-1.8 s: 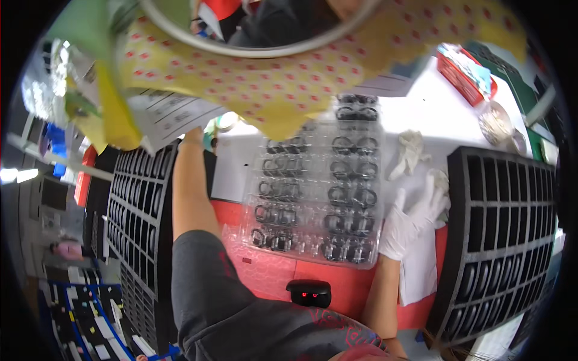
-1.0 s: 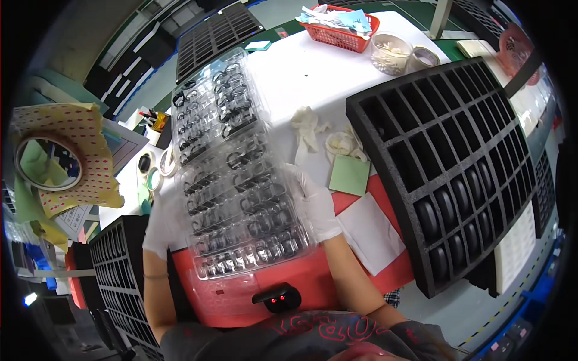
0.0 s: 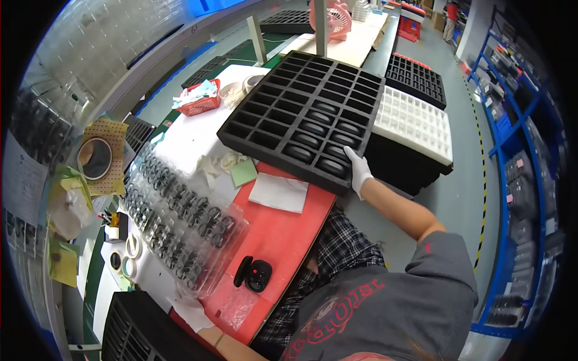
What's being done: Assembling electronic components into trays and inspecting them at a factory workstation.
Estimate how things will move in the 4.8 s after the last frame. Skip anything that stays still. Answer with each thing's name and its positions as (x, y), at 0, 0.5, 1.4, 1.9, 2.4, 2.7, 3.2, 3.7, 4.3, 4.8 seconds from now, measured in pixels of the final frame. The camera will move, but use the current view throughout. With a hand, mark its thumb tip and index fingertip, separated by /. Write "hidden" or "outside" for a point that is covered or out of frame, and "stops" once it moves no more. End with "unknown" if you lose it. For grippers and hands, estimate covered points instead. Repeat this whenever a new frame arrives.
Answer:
black foam slotted tray: (307, 113) (300, 61) (305, 123) (297, 125) stops
white paper sheet: (278, 192) (278, 192) (278, 192) (278, 192) (278, 192) (274, 206) (285, 190) (253, 139) hidden hidden
left hand: (167, 295)/(177, 282) (167, 293)/(177, 278) (187, 296)/(188, 280) (186, 305)/(186, 291) (186, 309)/(187, 294) (186, 309)/(186, 295) (185, 311)/(186, 295) (186, 314)/(186, 300) (192, 312)/(186, 303) (192, 311)/(187, 301)
right hand: (345, 147)/(355, 154) (361, 74)/(353, 78) (363, 137)/(374, 120) (281, 236)/(276, 227) (289, 236)/(286, 226) (291, 214)/(292, 212) (295, 200)/(286, 185) (271, 140)/(273, 143) (235, 100)/(239, 93) (244, 93)/(248, 91)

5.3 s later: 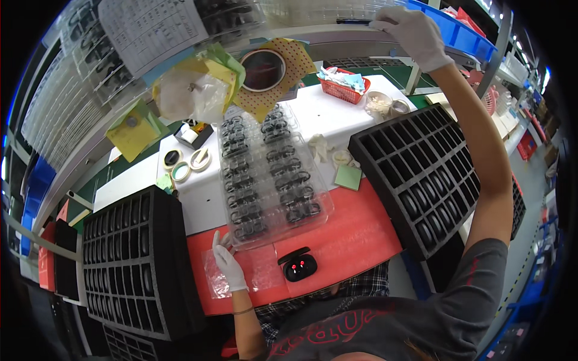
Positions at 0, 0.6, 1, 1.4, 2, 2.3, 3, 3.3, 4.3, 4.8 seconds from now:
stack of clear plastic trays: (316, 11) outside outside outside outside outside outside outside outside outside
right hand: (377, 23)/(380, 18) (361, 20)/(357, 17) (372, 22)/(369, 20) (385, 35)/(373, 22) (384, 28)/(390, 31) (384, 29)/(387, 27) (372, 23)/(377, 21) (370, 23)/(376, 20) (379, 20)/(373, 15) (359, 18)/(362, 5)

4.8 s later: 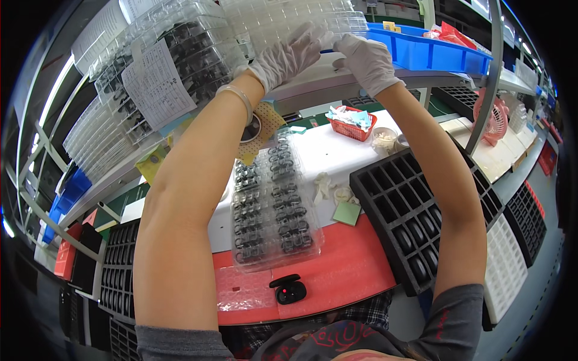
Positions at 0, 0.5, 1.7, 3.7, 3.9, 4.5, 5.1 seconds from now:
green sticky note pad: (347, 213) (347, 213) (347, 213) (347, 213) (347, 213) (345, 244) (344, 256)
blue pen: (327, 51) hidden hidden hidden hidden (372, 249) (364, 233)
stack of clear plastic trays: (294, 16) (285, 8) (295, 10) hidden hidden hidden hidden
left hand: (295, 53)/(310, 46) (289, 52)/(305, 38) (298, 57)/(303, 48) (341, 283)/(341, 266) (344, 240)/(341, 232) (357, 266)/(353, 256) (363, 280)/(353, 262)
right hand: (336, 60)/(337, 46) (324, 51)/(325, 50) (316, 68)/(317, 66) unknown

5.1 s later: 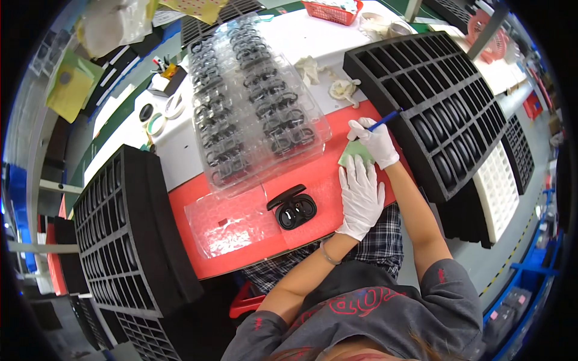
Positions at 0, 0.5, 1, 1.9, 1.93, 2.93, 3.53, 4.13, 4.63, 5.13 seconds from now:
black earbud charging case: (294, 210) (294, 210) (294, 210) (294, 210) (294, 210) (411, 88) (388, 91) stops
black earbud charging case: hidden hidden hidden hidden hidden (132, 247) (243, 214) (290, 223) (296, 223) (293, 214)
left hand: (382, 184)/(367, 162) (381, 186)/(366, 163) (380, 186)/(366, 163) (375, 205)/(370, 179) (375, 218)/(373, 192) (133, 252)/(127, 252) (238, 226)/(233, 209) (278, 226)/(277, 215) (276, 216)/(293, 211) (303, 219)/(283, 193)
right hand: (351, 124)/(353, 135) (346, 127)/(351, 136) (347, 125)/(349, 136) (362, 116)/(374, 111) (362, 118)/(375, 108) (405, 98)/(416, 65) (403, 144)/(408, 100) (390, 114)/(389, 81) (347, 180)/(333, 143) (299, 220)/(291, 192)

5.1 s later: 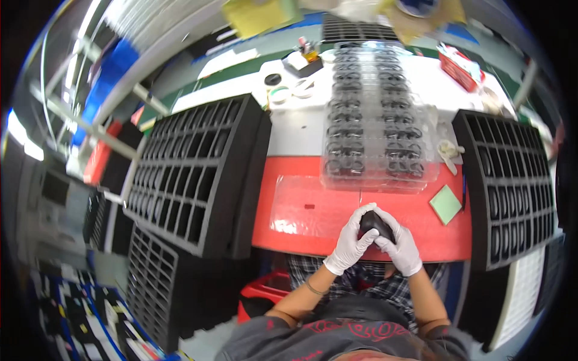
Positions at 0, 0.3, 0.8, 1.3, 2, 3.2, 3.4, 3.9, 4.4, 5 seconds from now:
green sticky note pad: (445, 205) (445, 205) (445, 205) (445, 205) (445, 205) (445, 205) (445, 205) (445, 203) (445, 189) (448, 162)
blue pen: (464, 190) (464, 190) (464, 190) (464, 190) (464, 190) (464, 190) (464, 190) (464, 190) (464, 190) (459, 175)
black earbud charging case: (376, 227) (384, 222) (390, 218) (391, 219) (388, 222) stops
black earbud charging case: hidden hidden hidden hidden hidden hidden hidden hidden (160, 212) (151, 204)
empty clear plastic tray: (377, 146) (377, 146) (396, 141) hidden hidden hidden hidden hidden hidden hidden
black ear-hook earbud: hidden hidden hidden (398, 171) (398, 171) (379, 211) (381, 217) (377, 220) stops
black ear-hook earbud: hidden hidden hidden (417, 174) (417, 174) (398, 215) (394, 220) stops
left hand: (383, 236)/(375, 206) (370, 232)/(376, 222) (385, 230)/(389, 219) (380, 228)/(386, 223) (374, 223)/(378, 219) (381, 209)/(375, 203) (386, 219)/(378, 212) (190, 202)/(185, 198) (166, 214)/(161, 214) (153, 198)/(149, 201)
right hand: (379, 235)/(382, 209) (388, 214)/(393, 195) (428, 187)/(429, 175) unknown

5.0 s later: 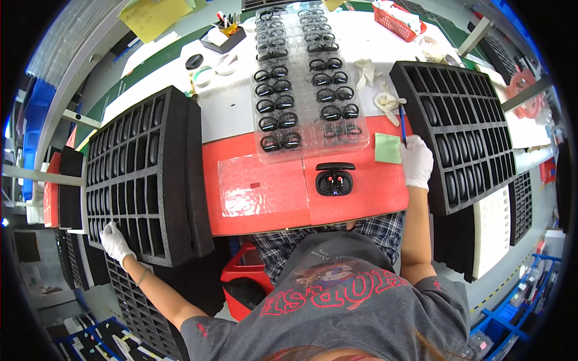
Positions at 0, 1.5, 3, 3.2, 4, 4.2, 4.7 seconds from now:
blue pen: (403, 125) (394, 96) stops
black earbud charging case: (334, 181) (335, 177) (396, 164) stops
black earbud charging case: (112, 227) (278, 202) (323, 191) (332, 186) (334, 182) stops
black ear-hook earbud: (331, 113) (331, 113) (331, 113) (331, 113) (334, 184) (327, 182) (327, 185)
black ear-hook earbud: (350, 111) (350, 111) (350, 111) (350, 111) (347, 185) (345, 181) (342, 183)
left hand: (112, 220)/(110, 224) (263, 189)/(276, 188) (325, 193)/(320, 174) (323, 192)/(311, 175) (334, 194)/(337, 182) (330, 192)/(326, 181) (150, 202)/(138, 195)
right hand: (400, 146)/(405, 143) (348, 165)/(351, 154) (340, 189)/(332, 177) (344, 172)/(341, 170) (343, 195)/(335, 180) (348, 190)/(347, 170) (350, 181)/(351, 166)

